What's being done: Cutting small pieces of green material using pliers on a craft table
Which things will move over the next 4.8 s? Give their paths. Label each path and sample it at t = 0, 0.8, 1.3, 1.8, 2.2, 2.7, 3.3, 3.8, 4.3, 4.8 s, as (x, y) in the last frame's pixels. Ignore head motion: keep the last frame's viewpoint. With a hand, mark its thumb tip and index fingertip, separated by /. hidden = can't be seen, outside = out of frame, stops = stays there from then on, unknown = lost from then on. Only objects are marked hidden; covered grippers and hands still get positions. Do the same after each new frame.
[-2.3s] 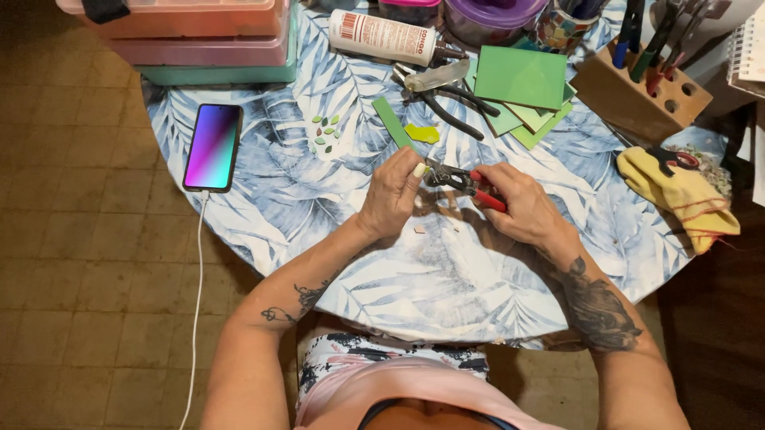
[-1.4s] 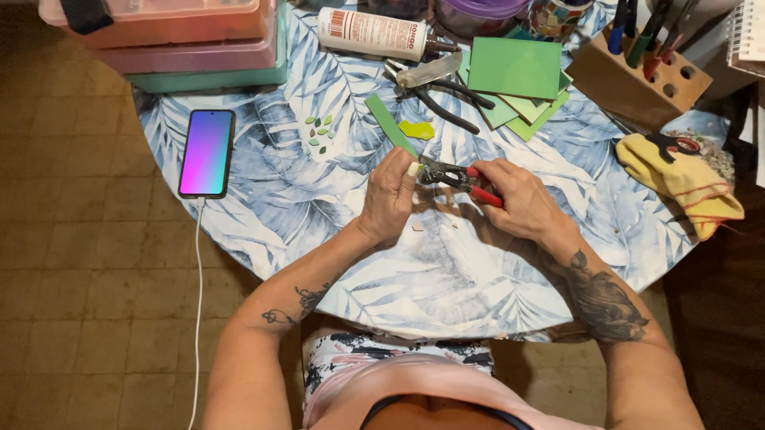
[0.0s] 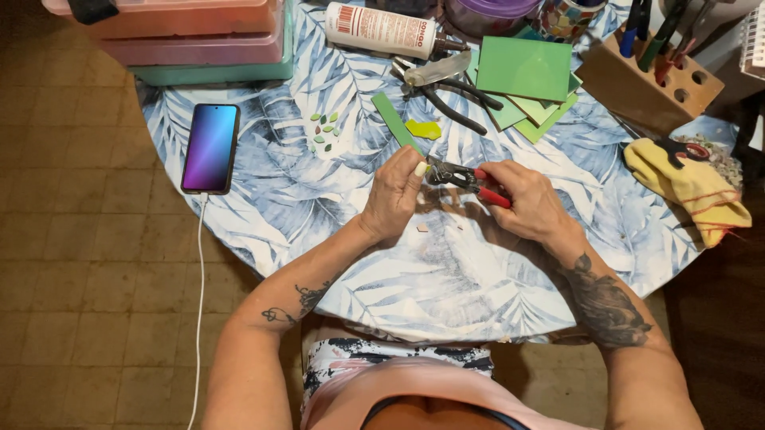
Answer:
red-handled tile nippers: (469, 180) (470, 179) (471, 180) (475, 173) (543, 183) (527, 164) stops
small leaf-shaped lime tile piece: hidden hidden hidden hidden hidden (444, 169) (435, 166) (437, 167) (417, 132) (328, 130)
left hand: (418, 163)/(419, 180) (424, 161)/(422, 178) (425, 162)/(422, 176) (424, 162)/(431, 182) (428, 157)/(429, 175) (436, 161)/(433, 179) (429, 157)/(427, 178) (428, 156)/(436, 173) (455, 215)/(455, 209) (459, 254)/(456, 242)
right hand: (484, 201)/(478, 171) (489, 207)/(479, 169) (487, 205)/(479, 170) (489, 201)/(487, 167) (532, 213)/(572, 187) (449, 177)/(448, 154) (441, 170)/(439, 168) (442, 171)/(440, 169) (422, 136)/(422, 129) (332, 130)/(338, 131)

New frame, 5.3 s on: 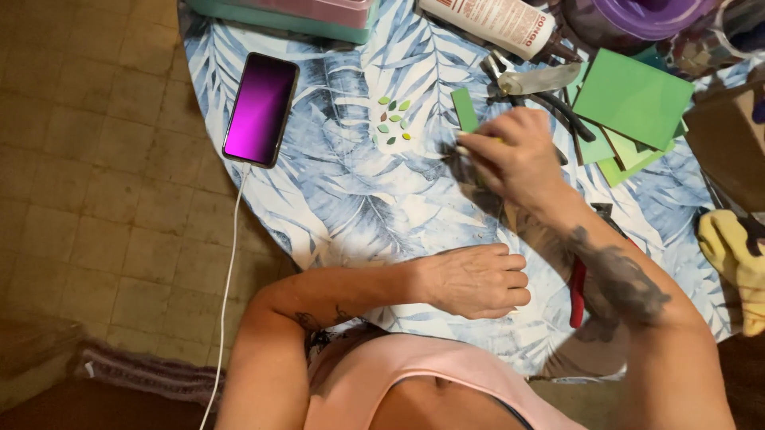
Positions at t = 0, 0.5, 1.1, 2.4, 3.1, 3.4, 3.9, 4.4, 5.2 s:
red-handled tile nippers: (600, 227) (600, 227) (600, 227) (668, 273) (646, 190) (640, 198) (587, 214) (571, 216) (570, 224)
small angular lime tile chip: (452, 230) (452, 230) (452, 230) (521, 204) (514, 144) (508, 145) (507, 139) (498, 146) (500, 157)
left hand: (513, 309)/(515, 295) (519, 328)/(524, 324) (464, 267)/(477, 257) (564, 248)/(568, 248) (543, 198)/(574, 166) (536, 187)/(565, 171) (548, 186)/(557, 174) (552, 191)/(549, 178) (553, 196)/(553, 191)
right hand: (467, 151)/(465, 141) (564, 228)/(589, 200) (498, 208)/(503, 205) (632, 295)/(626, 285) (604, 205)/(613, 192) (601, 212)/(612, 195) (585, 236)/(592, 210) (573, 240)/(579, 211) (566, 244)/(576, 209)

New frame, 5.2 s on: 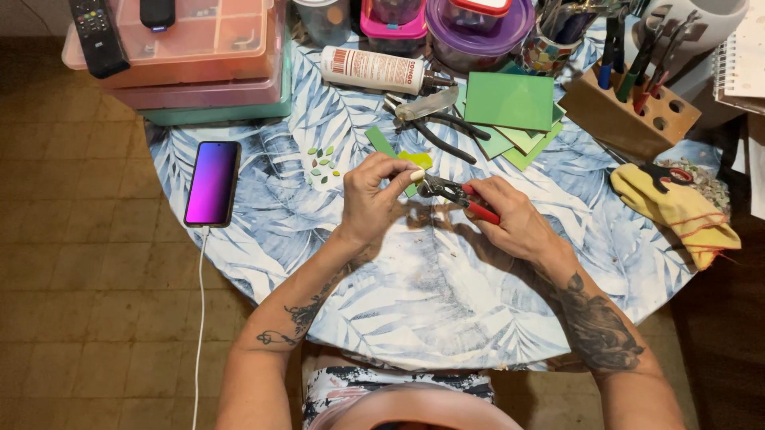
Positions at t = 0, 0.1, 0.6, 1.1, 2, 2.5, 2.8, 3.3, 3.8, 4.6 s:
left hand: (418, 170)/(418, 167) (418, 171)/(417, 168) (402, 165)/(409, 177) (411, 178)/(416, 189) (416, 182)/(417, 194) (411, 180)/(413, 196) (413, 178)/(413, 195) (409, 182)/(410, 199) (412, 186)/(408, 197) (412, 183)/(414, 194)

